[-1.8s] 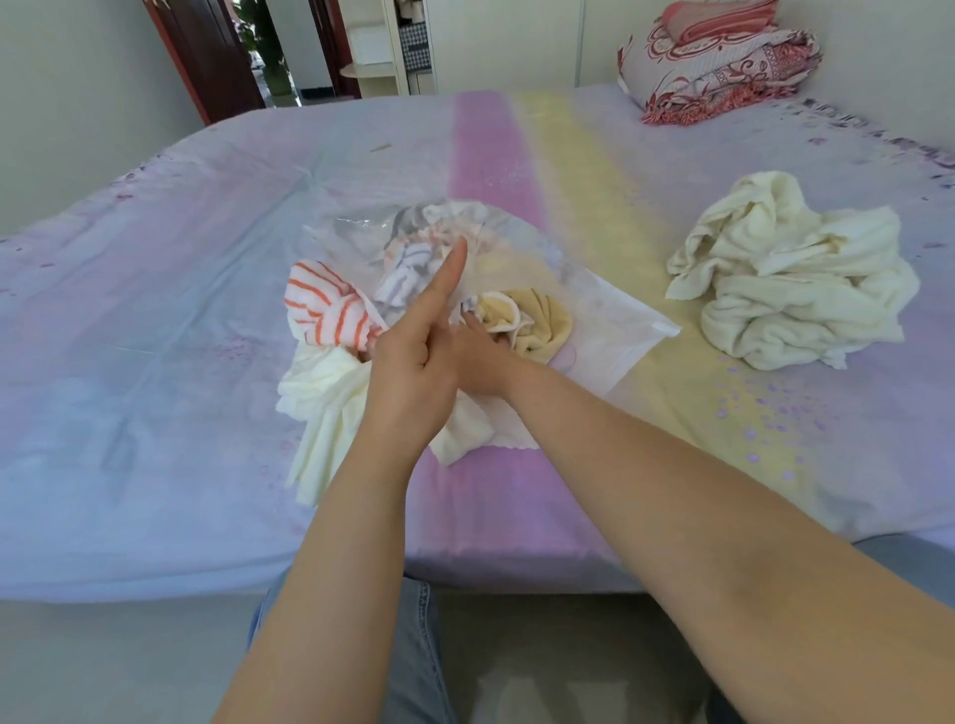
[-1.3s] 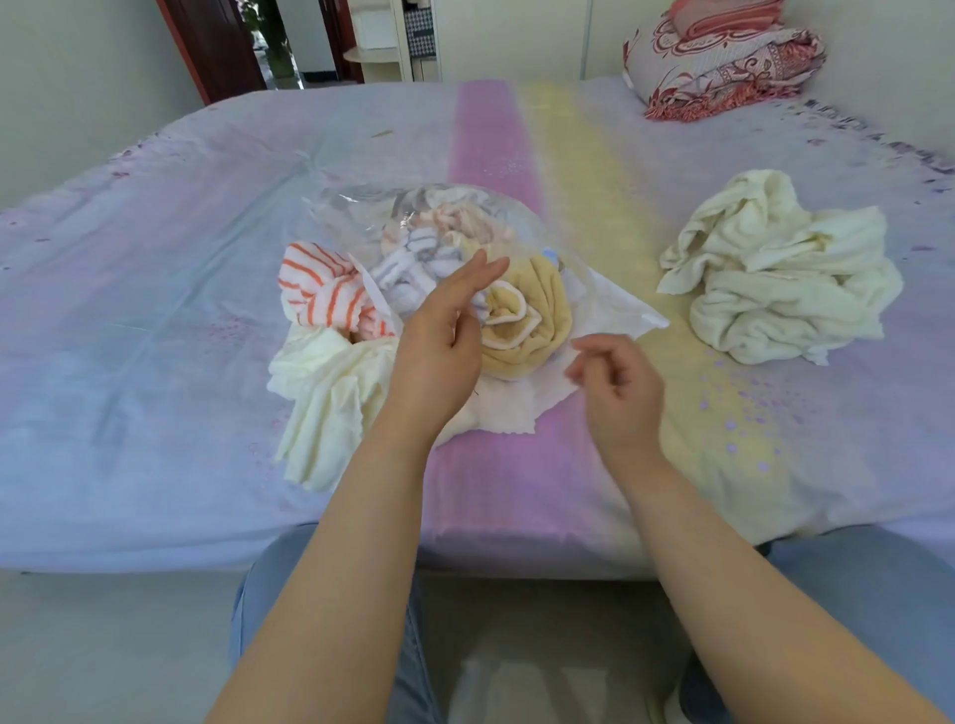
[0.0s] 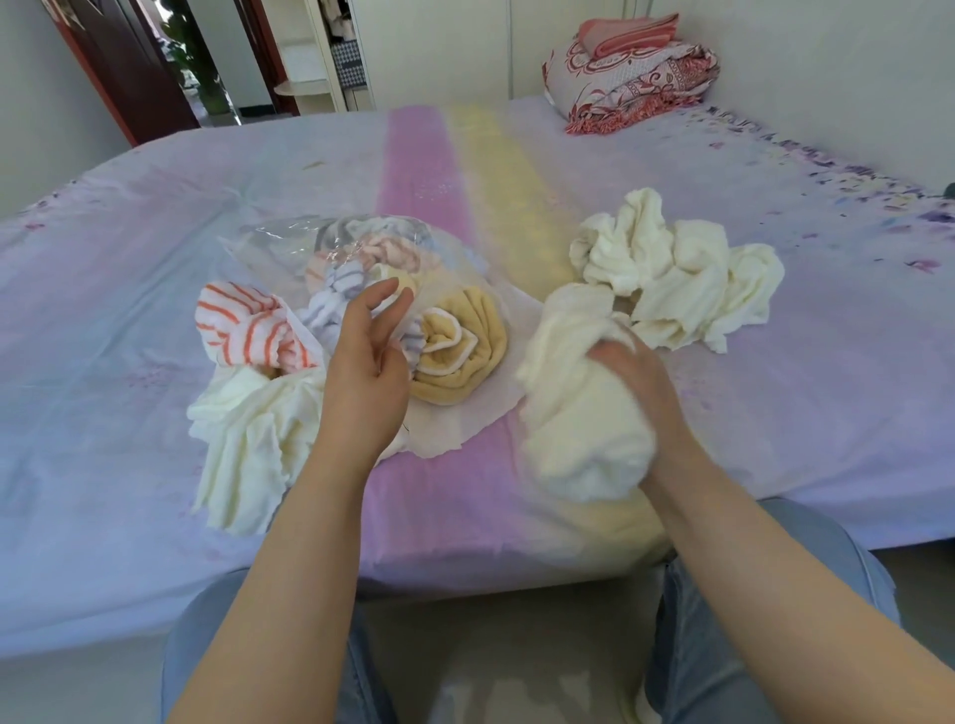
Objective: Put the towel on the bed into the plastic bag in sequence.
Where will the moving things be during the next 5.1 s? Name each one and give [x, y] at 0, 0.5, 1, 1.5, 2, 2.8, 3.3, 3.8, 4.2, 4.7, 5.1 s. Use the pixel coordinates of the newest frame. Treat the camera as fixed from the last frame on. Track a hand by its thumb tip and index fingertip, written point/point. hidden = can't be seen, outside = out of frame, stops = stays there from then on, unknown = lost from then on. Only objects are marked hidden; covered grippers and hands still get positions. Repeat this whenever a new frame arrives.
clear plastic bag: [403, 306] [410, 305] [398, 295] [384, 294] [382, 307] [378, 298] [401, 304] [402, 297] [398, 299] [387, 295] [369, 282]
cream towel: [582, 400] [559, 444] [468, 446] [447, 366] [413, 324] [367, 296] [338, 308] stops
cream towel: [624, 246] [624, 246] [624, 246] [624, 246] [624, 246] [624, 246] [624, 246] [629, 309] [582, 361] [555, 351] [466, 372]
left hand: [390, 350]/[396, 285] [376, 351]/[393, 295] [385, 379]/[387, 318] [371, 401]/[388, 321] [326, 403]/[351, 298] [330, 372]/[312, 259] [398, 378]/[401, 276] [406, 381]/[413, 277] [404, 384]/[405, 276] [396, 388]/[394, 283] [404, 382]/[380, 293]
right hand: [579, 362]/[574, 356] [509, 423]/[572, 337] [469, 380]/[465, 366] [445, 385]/[490, 325] [409, 375]/[391, 322] [431, 357]/[396, 348] [657, 327]/[699, 283] [588, 363]/[604, 361] [586, 383]/[598, 348] [598, 330]/[590, 309] [412, 401]/[422, 360]

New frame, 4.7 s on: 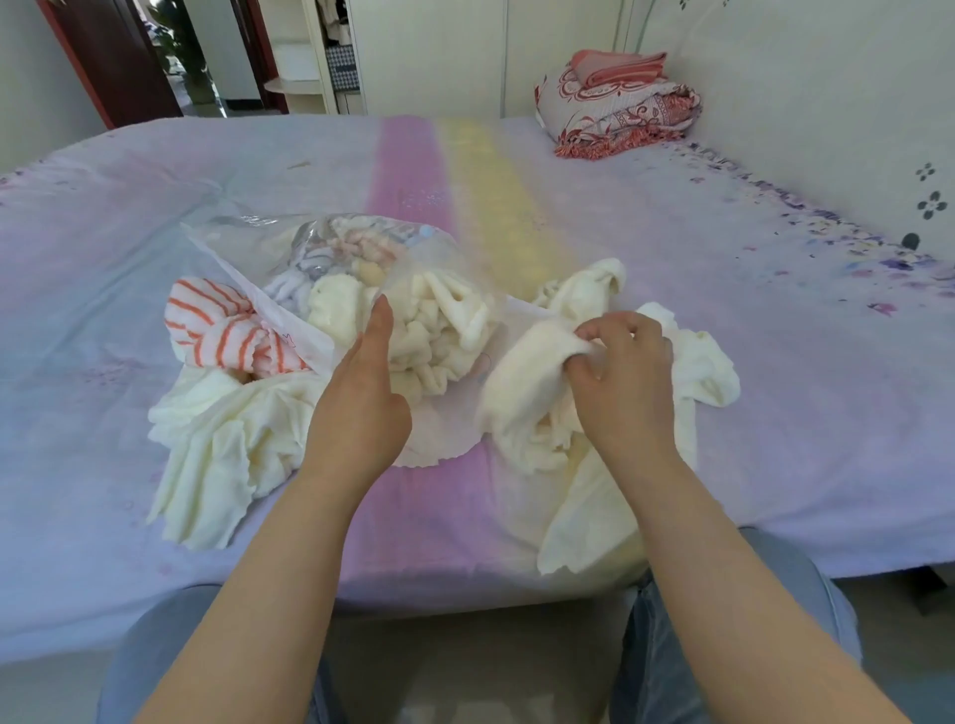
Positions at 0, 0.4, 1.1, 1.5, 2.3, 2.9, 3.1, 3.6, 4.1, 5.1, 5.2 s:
clear plastic bag: [373, 306] [355, 292] [337, 298] [335, 297] [355, 296] [361, 301] [361, 299] [359, 310] [365, 323] [288, 257] [287, 291]
cream towel: [540, 373] [456, 388] [468, 337] [486, 359] [459, 385] [473, 396] [471, 388] [415, 362] [359, 339] [303, 262] [302, 265]
left hand: [376, 402]/[381, 294] [385, 395]/[365, 303] [364, 418]/[372, 313] [370, 418]/[374, 312] [383, 406]/[386, 305] [374, 407]/[381, 309] [374, 407]/[379, 308] [321, 418]/[356, 313] [368, 419]/[397, 433] [218, 323]/[237, 391] [223, 323]/[257, 379]
right hand: [583, 354]/[577, 332] [392, 416]/[405, 374] [394, 395]/[380, 391] [548, 359]/[552, 309] [409, 363]/[410, 371] [526, 391]/[564, 363] [529, 371]/[538, 348] [400, 422]/[386, 357] [380, 395]/[391, 331] [280, 338]/[277, 317] [289, 334]/[275, 310]

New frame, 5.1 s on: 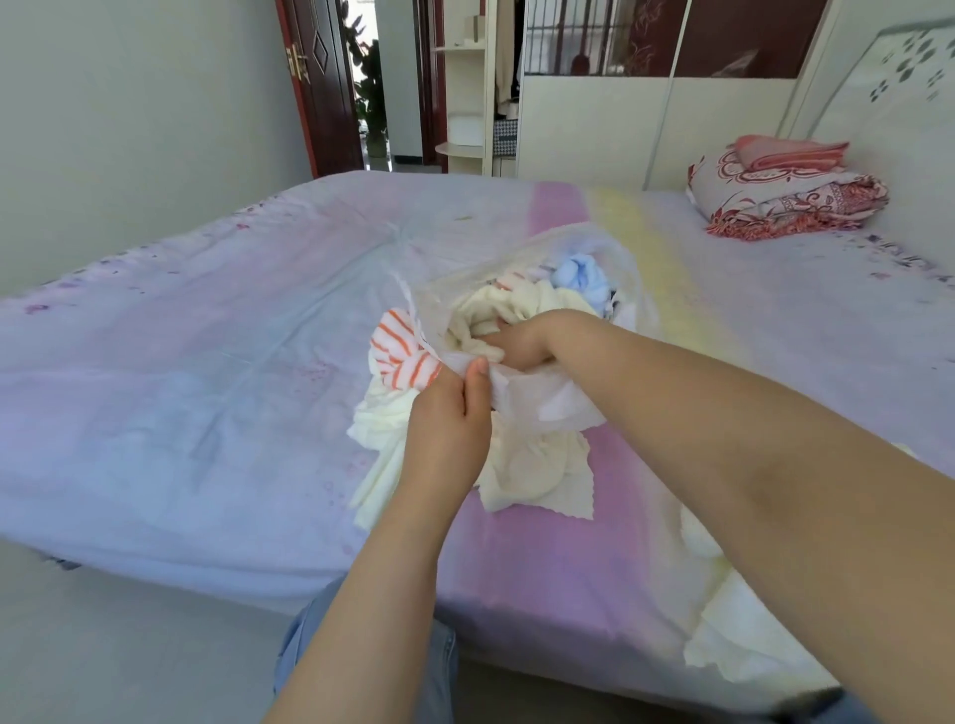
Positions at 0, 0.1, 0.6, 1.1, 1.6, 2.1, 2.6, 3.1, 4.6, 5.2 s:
clear plastic bag: [537, 313] [525, 340] [571, 380] [602, 391] [588, 400] [586, 389] [583, 391] [593, 402] [544, 388] [530, 349]
cream towel: [500, 311] [503, 314] [566, 381] [566, 381] [566, 381] [566, 381] [566, 381] [566, 381] hidden hidden
cream towel: [704, 530] [704, 530] [704, 530] [733, 544] [673, 565] [588, 399] [604, 419] [604, 419] hidden hidden
cream towel: [746, 627] [746, 627] [746, 627] [746, 627] [746, 627] [746, 627] [746, 627] [738, 612] [519, 379] [526, 344]
left hand: [473, 357]/[470, 414] [475, 357]/[480, 406] [566, 412]/[562, 434] [606, 498]/[558, 406] [585, 486]/[547, 417] [548, 489]/[520, 418] [557, 489]/[513, 432] [588, 505]/[549, 448] [451, 480]/[458, 433] [441, 424]/[433, 380]
right hand: [476, 372]/[469, 353] [489, 371]/[474, 347] [717, 463]/[693, 466] [753, 567]/[778, 522] [699, 564]/[718, 537] [540, 461]/[525, 431] [607, 449]/[602, 468] [775, 491]/[793, 472] [465, 426]/[463, 419] [500, 373]/[487, 353]

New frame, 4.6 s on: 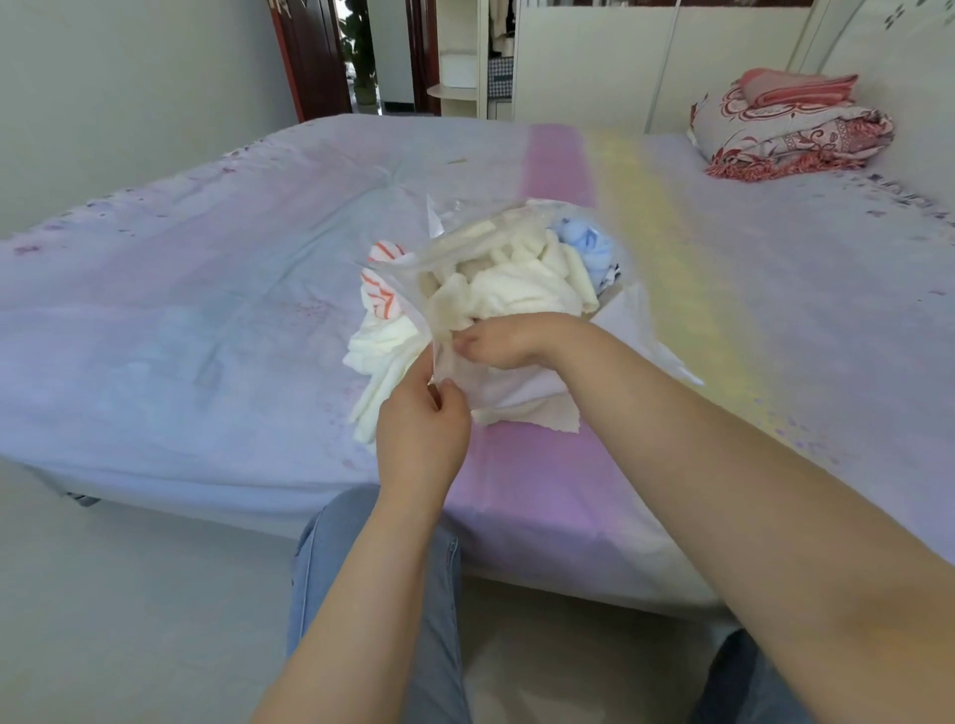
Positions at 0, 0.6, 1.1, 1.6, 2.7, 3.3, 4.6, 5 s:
clear plastic bag: [530, 299] [518, 264] [524, 241] [535, 273] [533, 272] [532, 256] [516, 242] [527, 232]
cream towel: [507, 296] [516, 267] [532, 267] [532, 267] hidden hidden hidden hidden
cream towel: [522, 411] [522, 411] [491, 377] [684, 422] [510, 287] [512, 260] [505, 265] hidden
cream towel: [376, 351] [376, 351] [376, 351] [376, 351] [376, 351] [376, 351] [427, 395] [541, 332]
left hand: [442, 385]/[449, 344] [432, 338]/[424, 299] [419, 300]/[434, 250] [476, 321]/[468, 272] [474, 341]/[455, 271] [455, 341]/[448, 298] [420, 319]/[421, 288] [446, 330]/[421, 281]
right hand: [455, 343]/[454, 341] [490, 295]/[478, 279] [489, 398]/[496, 383] [779, 364]/[755, 345] [510, 336]/[498, 272] [485, 308]/[470, 304] [443, 408]/[436, 397] [564, 349]/[591, 314]

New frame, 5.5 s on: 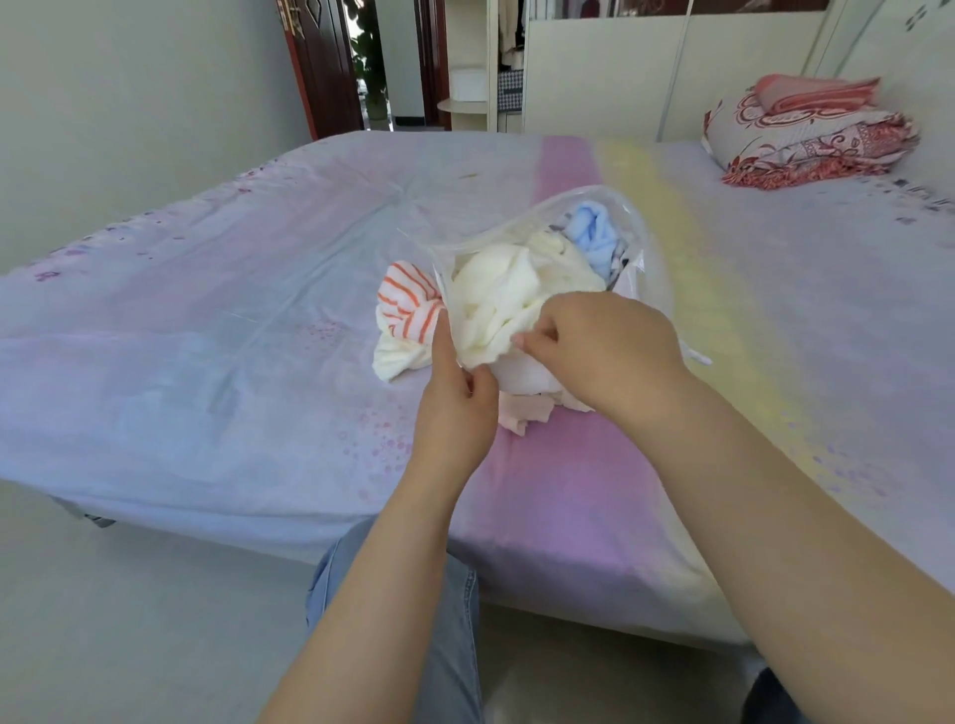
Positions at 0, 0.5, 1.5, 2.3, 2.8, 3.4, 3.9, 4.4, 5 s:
clear plastic bag: [552, 269] [561, 277] [550, 254] [560, 266] [562, 285] [564, 293] [566, 287] [562, 294] [544, 266]
cream towel: [504, 296] [525, 266] [545, 274] [545, 274] [545, 274] hidden hidden hidden hidden
cream towel: [575, 402] [575, 402] [563, 370] [551, 428] [656, 400] [565, 308] [540, 304] [561, 306] [566, 283]
pale pink towel: [525, 411] [525, 411] [525, 411] [525, 411] [525, 411] [525, 411] [525, 411] [525, 411] [496, 401]
left hand: [478, 369]/[455, 296] [489, 393]/[473, 318] [486, 295]/[460, 246] [505, 307]/[469, 258] [501, 348]/[473, 289] [513, 364]/[480, 298] [509, 378]/[490, 308] [505, 349]/[478, 297] [471, 293]/[453, 252]
right hand: [525, 325]/[551, 347] [473, 309]/[483, 318] [553, 398]/[551, 397] [536, 430]/[560, 400] [632, 386]/[628, 392] [555, 333]/[551, 307] [553, 330]/[539, 340] [559, 328]/[554, 354] [517, 433]/[525, 435]

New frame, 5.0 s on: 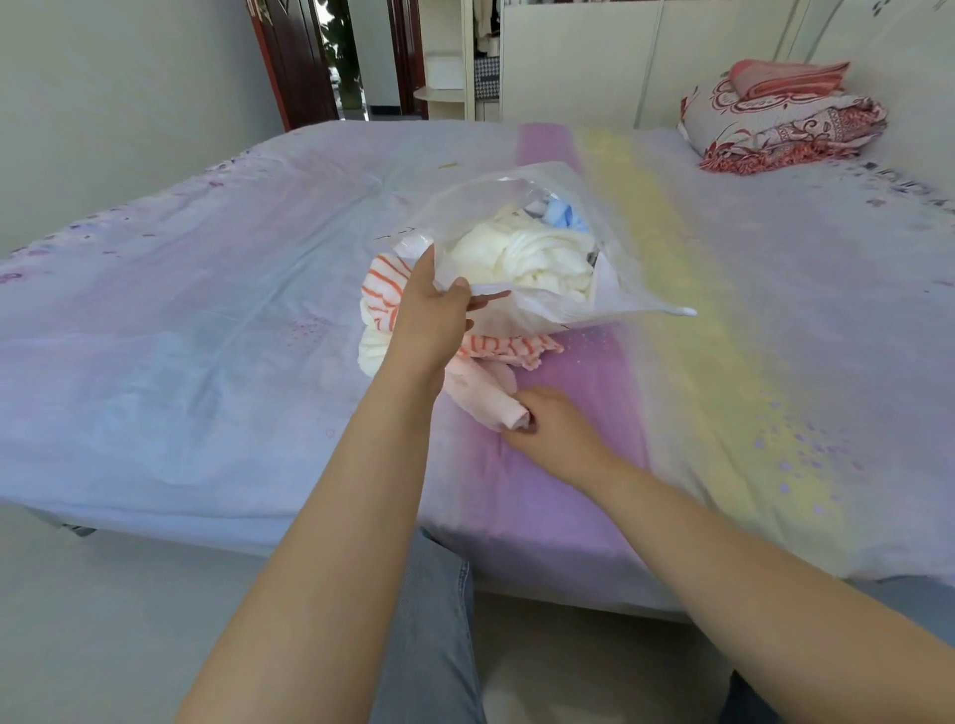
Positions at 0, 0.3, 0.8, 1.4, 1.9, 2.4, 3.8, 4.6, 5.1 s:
clear plastic bag: [530, 254] [549, 254] [557, 264] [557, 267] [537, 266] [512, 283] [541, 284] [537, 310] [530, 309]
pale pink towel: [485, 391] [608, 396] [567, 490] [565, 454] [667, 349] [734, 238] [565, 381] [546, 366] [537, 355]
left hand: [457, 282]/[437, 241] [487, 282]/[459, 244] [491, 296]/[463, 258] [496, 325]/[469, 278] [507, 329]/[486, 281] [518, 335]/[492, 280] [489, 374]/[503, 341] [502, 404]/[489, 389] [482, 392]/[492, 372]
right hand: [507, 423]/[514, 424] [640, 406]/[614, 371] [542, 475]/[556, 415] [528, 422]/[533, 407] [707, 304]/[694, 265] [715, 205]/[791, 121] [535, 334]/[524, 308] [578, 384]/[570, 358] [504, 393]/[491, 372]

